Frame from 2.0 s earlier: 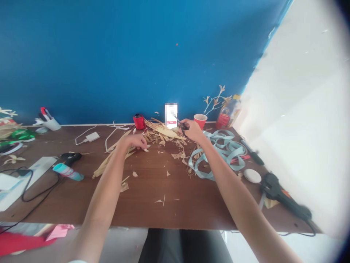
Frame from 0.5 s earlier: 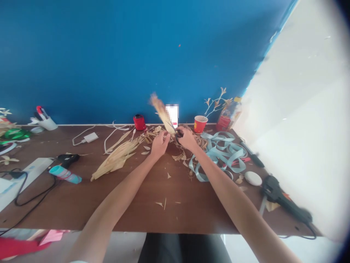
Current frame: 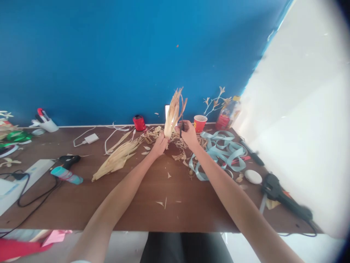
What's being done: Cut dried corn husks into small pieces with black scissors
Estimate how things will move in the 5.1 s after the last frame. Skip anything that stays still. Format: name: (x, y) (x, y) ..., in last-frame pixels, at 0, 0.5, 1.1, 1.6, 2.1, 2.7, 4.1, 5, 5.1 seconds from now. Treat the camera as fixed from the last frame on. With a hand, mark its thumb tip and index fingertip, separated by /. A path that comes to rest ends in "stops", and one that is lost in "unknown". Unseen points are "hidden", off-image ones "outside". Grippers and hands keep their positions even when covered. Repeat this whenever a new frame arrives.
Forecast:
black scissors: (182, 127) (184, 127) (178, 128) (182, 127) (179, 136) (181, 137) (181, 138) (184, 139) (185, 139)
dried corn husk bundle: (173, 115) (169, 117) (165, 120) (162, 118) (160, 118) (162, 120) (171, 121) stops
right hand: (176, 129)/(180, 123) (177, 127)/(182, 123) (174, 132)/(176, 127) (179, 133)/(179, 124) (177, 142)/(174, 135) (187, 140)/(179, 134) stops

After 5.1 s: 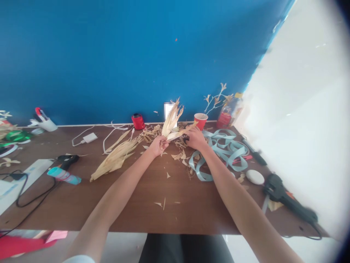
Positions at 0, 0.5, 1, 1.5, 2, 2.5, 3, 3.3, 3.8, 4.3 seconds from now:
black scissors: (184, 138) (181, 137) (179, 139) (178, 140) (180, 140) (185, 135) (184, 139) (190, 127) (192, 120) (189, 122)
dried corn husk bundle: (171, 122) (173, 122) (174, 125) (173, 123) (172, 123) (178, 122) (177, 124) (176, 126) (176, 132) (173, 131)
single corn husk strip: hidden hidden hidden hidden hidden hidden hidden (184, 137) (185, 126) (183, 128)
left hand: (166, 141)/(165, 136) (167, 139)/(168, 134) (163, 134)/(164, 131) (154, 127)/(166, 127) (163, 128)/(171, 129) (173, 137)/(170, 129) (171, 136)/(168, 129) (173, 139)/(170, 129) (174, 140)/(175, 130) (175, 141)/(177, 134)
right hand: (187, 139)/(180, 132) (186, 139)/(177, 133) (184, 141)/(176, 135) (182, 143)/(175, 139) (180, 143)/(176, 141) (183, 138)/(181, 138) (183, 144)/(180, 139) (184, 132)/(187, 127) (184, 123)/(188, 121) (181, 126)/(185, 123)

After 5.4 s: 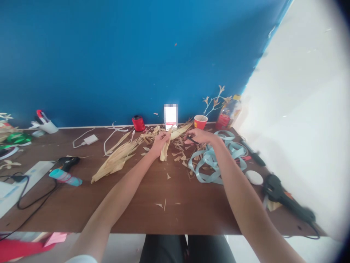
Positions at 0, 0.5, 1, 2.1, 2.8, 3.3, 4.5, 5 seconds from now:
black scissors: (190, 138) (188, 141) (189, 140) (185, 131) (183, 133) (183, 132) (182, 129) (183, 133)
single corn husk strip: (166, 146) (166, 151) (165, 151) (179, 128) (176, 129) (174, 129) stops
left hand: (170, 135)/(169, 137) (174, 139)/(170, 140) (175, 141)/(170, 140) (175, 144)/(179, 145) (175, 138)/(173, 138) (171, 134)/(170, 137) stops
right hand: (185, 144)/(185, 141) (184, 148)/(183, 146) (184, 146)/(185, 144) (178, 138)/(178, 129) (177, 139)/(176, 130) (177, 137)/(177, 129) (176, 133)/(179, 128) (178, 139)/(180, 133)

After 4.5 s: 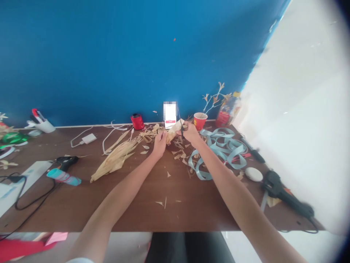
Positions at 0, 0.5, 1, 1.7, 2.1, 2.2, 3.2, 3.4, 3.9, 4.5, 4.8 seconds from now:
black scissors: (182, 127) (183, 131) (184, 136) (186, 137) (189, 139) (189, 139) (198, 140) (204, 135) (195, 138) stops
left hand: (167, 131)/(169, 137) (170, 133)/(169, 135) (172, 134)/(171, 135) (174, 135)/(170, 133) (177, 139)/(172, 128) (177, 139)/(174, 130) (176, 139)/(174, 131) (176, 139)/(175, 132) (179, 143)/(179, 138) (179, 142)/(179, 138) (179, 143)/(175, 136)
right hand: (175, 131)/(179, 126) (178, 137)/(180, 131) (179, 143)/(179, 139) (181, 144)/(181, 142) (186, 146)/(185, 145) (187, 147)/(186, 146) (195, 147)/(194, 144) (198, 142)/(195, 138) (190, 144)/(188, 141) stops

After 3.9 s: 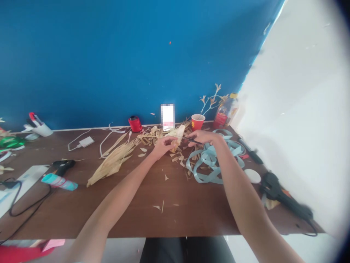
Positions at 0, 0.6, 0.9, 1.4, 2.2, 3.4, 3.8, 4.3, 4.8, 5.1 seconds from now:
black scissors: (192, 140) (192, 140) (193, 140) (190, 142) (189, 143) (189, 144) (189, 144) (189, 144) (187, 145) (192, 144)
single corn husk strip: (177, 134) (177, 134) (178, 136) (177, 140) (177, 140) (177, 141) (177, 142) (176, 140) stops
right hand: (188, 146)/(185, 143) (188, 147)/(186, 144) (189, 147)/(187, 144) (190, 150)/(188, 148) (190, 151)/(189, 150) (188, 151)/(188, 151) (189, 152)/(189, 150) (189, 152)/(187, 151) (188, 152)/(186, 150) (193, 152)/(192, 151)

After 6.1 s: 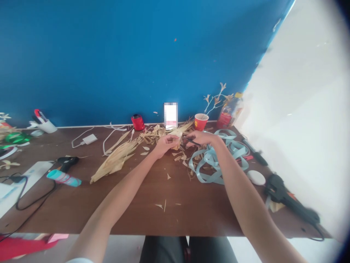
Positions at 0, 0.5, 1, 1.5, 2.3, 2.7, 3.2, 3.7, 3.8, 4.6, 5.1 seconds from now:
black scissors: (189, 140) (190, 139) (188, 133) (173, 142) (182, 139) (182, 139) (178, 138) (178, 139) (176, 141) (176, 140) (185, 137)
single corn husk strip: (176, 139) (176, 139) (176, 138) (167, 144) (175, 143) (175, 144) (171, 141) (167, 136) (166, 137) (169, 136) (176, 139)
left hand: (179, 144)/(178, 139) (178, 142)/(177, 138) (179, 144)/(178, 137) (164, 137)/(160, 134) (181, 154)/(175, 134) (179, 155)/(175, 136) (175, 142)/(172, 140) (167, 132)/(164, 135) (166, 132)/(164, 134) (170, 134)/(167, 138) (177, 138)/(173, 138)
right hand: (186, 146)/(185, 144) (186, 146)/(186, 145) (181, 139)/(180, 133) (167, 141)/(170, 139) (179, 142)/(181, 134) (180, 143)/(183, 134) (177, 140)/(178, 132) (177, 144)/(176, 140) (175, 145)/(175, 141) (175, 145)/(175, 141) (180, 138)/(185, 132)

